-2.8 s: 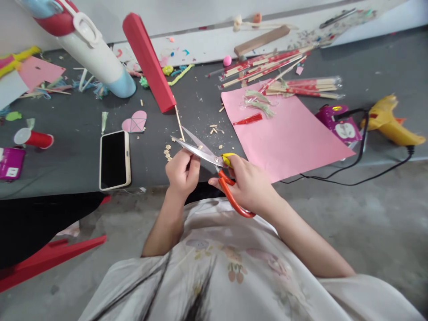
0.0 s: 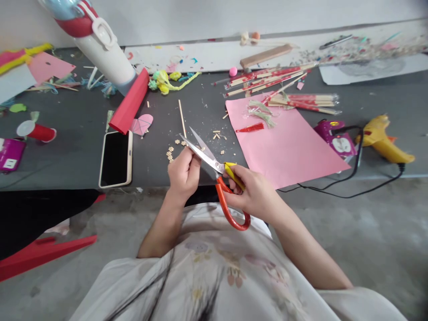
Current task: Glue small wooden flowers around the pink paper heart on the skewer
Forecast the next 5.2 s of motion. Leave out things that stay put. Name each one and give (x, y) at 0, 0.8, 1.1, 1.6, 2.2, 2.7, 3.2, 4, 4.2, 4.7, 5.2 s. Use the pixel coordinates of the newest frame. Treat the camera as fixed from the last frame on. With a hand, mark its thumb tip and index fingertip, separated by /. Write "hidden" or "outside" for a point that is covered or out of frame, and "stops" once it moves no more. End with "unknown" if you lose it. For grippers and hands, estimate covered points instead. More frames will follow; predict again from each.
right hand: (219, 192)/(236, 187) (219, 191)/(235, 186) (219, 189)/(229, 179) (215, 192)/(226, 175) (217, 191)/(234, 184) (217, 189)/(236, 186) (217, 187)/(236, 185) (214, 188)/(234, 187) (214, 188)/(234, 187) (215, 192)/(231, 184) (216, 190)/(230, 182)

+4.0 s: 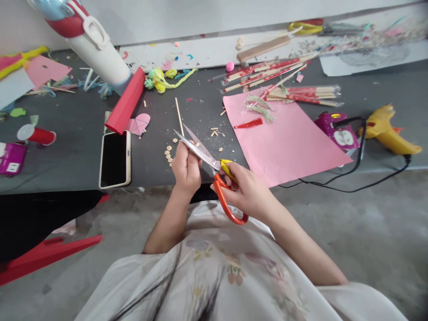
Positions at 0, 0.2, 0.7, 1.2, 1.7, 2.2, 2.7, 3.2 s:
scissors with red and yellow handles: (218, 169) (218, 169) (220, 168) (221, 167) (221, 165) (222, 163) (240, 144) (253, 129)
short wooden stick piece: (197, 145) (196, 145) (196, 145) (197, 145) (196, 148) (195, 143) (175, 98) (182, 81)
right hand: (212, 186)/(232, 184) (212, 186)/(232, 184) (213, 190)/(230, 181) (214, 187)/(228, 179) (214, 188)/(224, 168) (213, 188)/(225, 168) (229, 168)/(239, 157) (243, 146)/(254, 142)

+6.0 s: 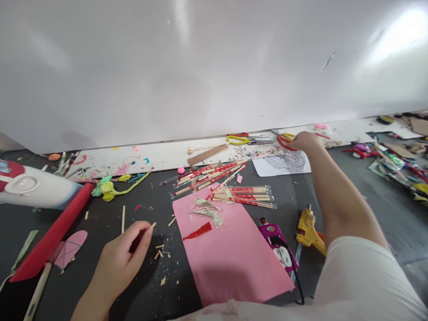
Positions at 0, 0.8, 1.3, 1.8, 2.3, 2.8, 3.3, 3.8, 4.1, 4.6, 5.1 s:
scissors with red and yellow handles: (286, 139) (280, 134) (277, 131) (277, 131) (277, 131) (282, 131) (282, 131) (282, 131) (280, 131) (277, 131) (275, 131)
short wooden stick piece: (153, 226) (151, 225) (149, 229) (145, 233) (145, 230) (146, 230) (143, 235) (138, 236) (157, 220) (200, 136) (207, 125)
left hand: (151, 231)/(150, 231) (150, 231)/(150, 231) (148, 235)/(147, 236) (144, 240)/(143, 240) (143, 236)/(143, 238) (145, 238)/(144, 238) (141, 242)/(142, 243) (135, 245)/(134, 244) (156, 221)/(155, 226) (202, 137)/(202, 140) (207, 123)/(207, 127)

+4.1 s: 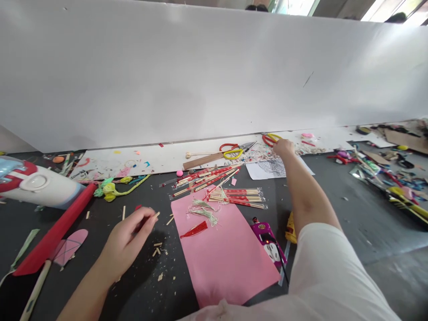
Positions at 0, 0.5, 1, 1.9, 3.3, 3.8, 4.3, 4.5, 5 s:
scissors with worn red and yellow handles: (241, 150) (241, 150) (241, 150) (241, 150) (241, 150) (237, 152) (233, 152) (241, 153) (223, 188)
short wooden stick piece: (157, 215) (198, 142) (205, 133) (204, 132) (204, 132) (204, 134) (201, 140) (209, 148) (200, 195)
left hand: (157, 216)/(155, 221) (199, 143)/(200, 145) (204, 131)/(205, 134) (204, 133)/(203, 135) (204, 133)/(203, 134) (204, 134)/(205, 137) (202, 141)/(201, 144) (212, 149)/(211, 151) (200, 189)/(199, 193)

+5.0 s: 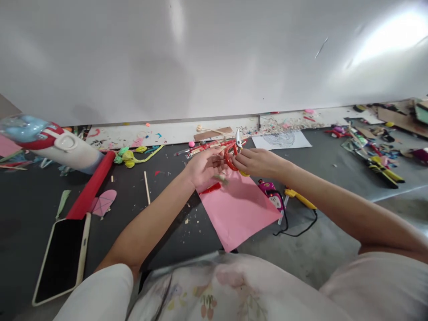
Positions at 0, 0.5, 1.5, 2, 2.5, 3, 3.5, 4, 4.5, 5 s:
scissors with worn red and yellow handles: (237, 152) (216, 219) (221, 229) (221, 253) (204, 283) (191, 298) (192, 295) (186, 299) (186, 296) (189, 289)
short wooden stick piece: (221, 154) (204, 243) (224, 268) (181, 238) (164, 250) (171, 263) (169, 261) (171, 259) (169, 269) (171, 265)
left hand: (221, 150)/(220, 152) (206, 242)/(201, 250) (227, 268)/(222, 279) (181, 242)/(185, 243) (164, 260)/(166, 254) (167, 272)/(170, 273) (164, 271)/(169, 267) (167, 271)/(172, 261) (167, 279)/(172, 275) (168, 275)/(172, 269)
right hand: (241, 161)/(233, 162) (222, 231)/(219, 229) (222, 238)/(231, 240) (221, 272)/(221, 249) (199, 316)/(204, 265) outside/(201, 278) (188, 316)/(203, 280) (181, 305)/(202, 290) (178, 320)/(195, 276) (182, 301)/(200, 281)

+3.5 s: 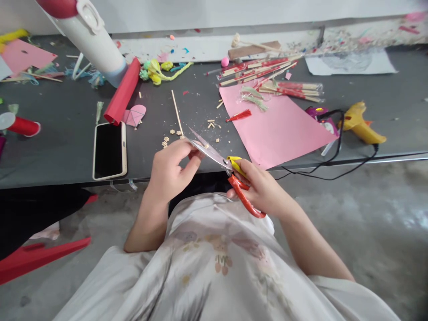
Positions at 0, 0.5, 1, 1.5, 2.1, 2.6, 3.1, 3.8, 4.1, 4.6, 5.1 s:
scissors with worn red and yellow handles: (229, 169) (224, 170) (223, 167) (224, 168) (224, 165) (224, 166) (222, 165) (217, 169) (217, 170) stops
right hand: (221, 191)/(233, 175) (214, 182)/(233, 181) (213, 191)/(225, 171) (214, 182)/(229, 178) (212, 188)/(226, 169) (214, 189)/(225, 168) (217, 182)/(227, 174) (219, 191)/(229, 185) (216, 193)/(225, 184) (213, 192)/(224, 174) (214, 198)/(224, 177)

